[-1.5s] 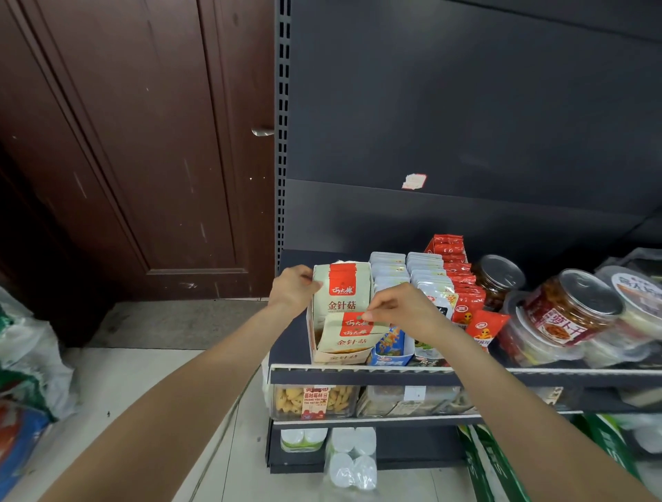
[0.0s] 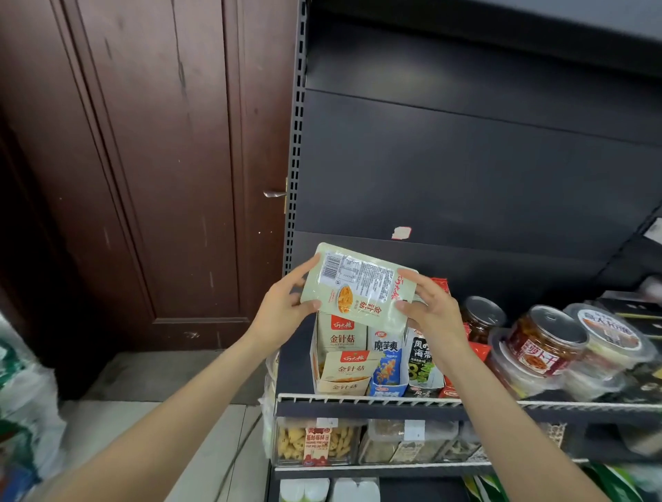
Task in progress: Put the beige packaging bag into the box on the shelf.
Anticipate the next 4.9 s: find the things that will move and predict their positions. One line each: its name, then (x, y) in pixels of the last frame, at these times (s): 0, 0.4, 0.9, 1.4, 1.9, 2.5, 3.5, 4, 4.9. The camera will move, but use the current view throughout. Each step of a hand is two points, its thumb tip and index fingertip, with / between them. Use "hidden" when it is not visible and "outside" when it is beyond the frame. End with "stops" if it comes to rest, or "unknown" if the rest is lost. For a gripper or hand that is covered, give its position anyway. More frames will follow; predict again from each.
beige enoki mushroom snack bag: (359, 287) (353, 289) (362, 306) (341, 342) (340, 347) (340, 347) (340, 347) hidden hidden
beige enoki mushroom snack bag: (349, 371) (349, 371) (349, 371) (349, 371) (349, 371) (351, 351) outside outside outside
left hand: (322, 300)/(320, 255) (313, 300)/(313, 269) (314, 302)/(313, 290) (319, 311)/(320, 298) (323, 332)/(319, 305) (326, 332)/(333, 333) outside outside outside
right hand: (396, 302)/(398, 272) (407, 282)/(391, 269) (386, 288)/(381, 287) (352, 313)/(350, 310) (359, 313)/(353, 304) (373, 333)/(368, 329) outside outside outside

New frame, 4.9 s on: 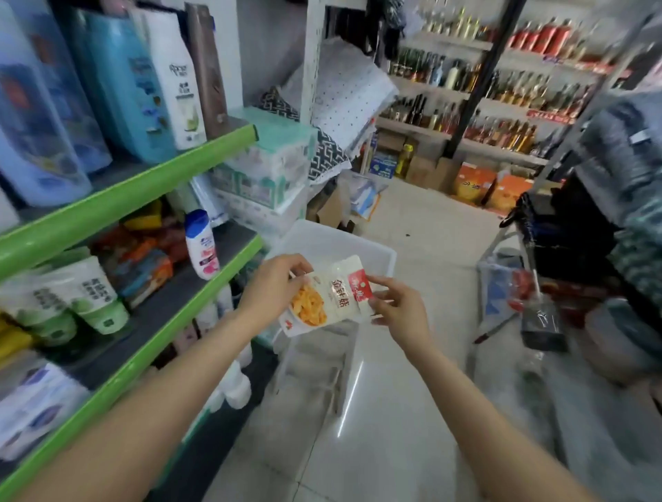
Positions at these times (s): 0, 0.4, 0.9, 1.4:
beige enoki mushroom snack bag: (326, 296) (336, 255) (328, 271) (324, 277)
left hand: (306, 276)/(311, 273) (326, 234)/(331, 233) (310, 255)/(319, 254) (311, 266)/(312, 262)
right hand: (373, 301)/(365, 278) (367, 257)/(361, 241) (354, 268)/(345, 261) (350, 265)/(339, 263)

